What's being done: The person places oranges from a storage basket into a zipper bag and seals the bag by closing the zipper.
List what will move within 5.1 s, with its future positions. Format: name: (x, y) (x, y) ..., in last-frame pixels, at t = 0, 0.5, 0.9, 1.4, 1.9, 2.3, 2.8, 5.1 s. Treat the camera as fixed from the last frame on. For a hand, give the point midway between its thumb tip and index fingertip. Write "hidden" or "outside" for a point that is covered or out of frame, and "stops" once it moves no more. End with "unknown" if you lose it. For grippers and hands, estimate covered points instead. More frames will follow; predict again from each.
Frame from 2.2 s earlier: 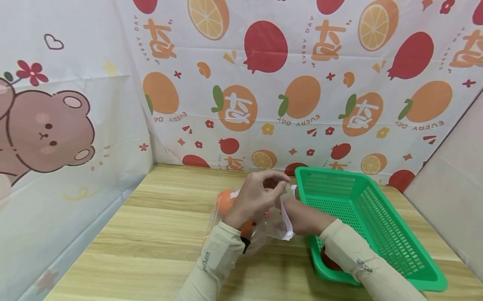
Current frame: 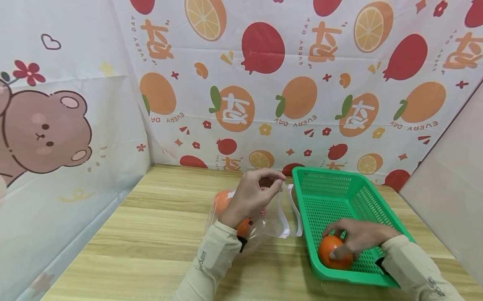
orange: (334, 253) (333, 225) (325, 210) (311, 205) (296, 209) (290, 213) (284, 216) (264, 232)
right hand: (316, 250) (313, 223) (308, 208) (298, 201) (284, 205) (278, 209) (271, 214) (255, 220)

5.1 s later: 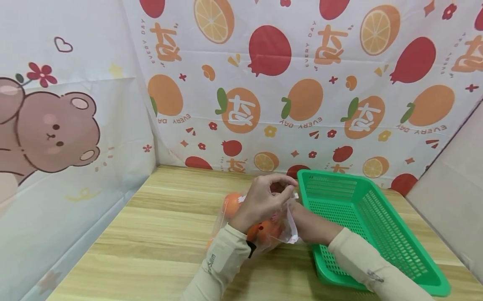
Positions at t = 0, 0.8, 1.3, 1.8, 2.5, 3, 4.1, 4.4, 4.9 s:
clear zipper bag with pink zipper: (260, 227) (263, 218) (263, 218) (263, 212) (263, 211) (263, 206) (266, 196) stops
orange: (269, 232) (275, 220) (273, 219) (272, 208) (268, 197) (267, 193) hidden hidden hidden
left hand: (283, 187) (274, 173) (263, 167) (252, 162) (242, 173) (242, 180) (221, 154) (212, 151) (200, 155)
right hand: (259, 221) (275, 216) (275, 216) (281, 197) (283, 175) (287, 168) (289, 162) (295, 161) (302, 162)

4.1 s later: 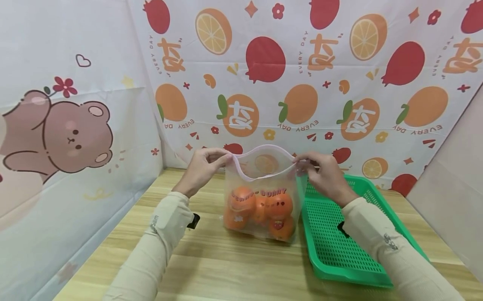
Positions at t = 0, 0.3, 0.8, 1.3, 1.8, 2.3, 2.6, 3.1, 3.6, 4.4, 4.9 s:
left hand: (220, 157) (211, 154) (200, 158) (199, 159) (228, 149) (294, 155) (305, 165) (303, 162) (281, 164) (218, 161) (205, 161)
right hand: (285, 164) (289, 162) (297, 163) (298, 165) (302, 165) stops

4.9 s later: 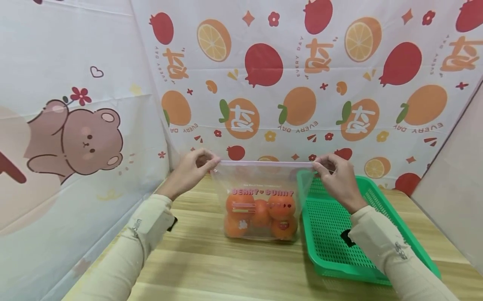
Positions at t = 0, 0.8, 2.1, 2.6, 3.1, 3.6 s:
clear zipper bag with pink zipper: (262, 200) (264, 203) (259, 222) (259, 225) stops
left hand: (207, 163) (227, 183) (222, 200) (218, 198) (248, 212) (250, 218)
right hand: (301, 164) (300, 161) (287, 183) (250, 208) (251, 228) (251, 231)

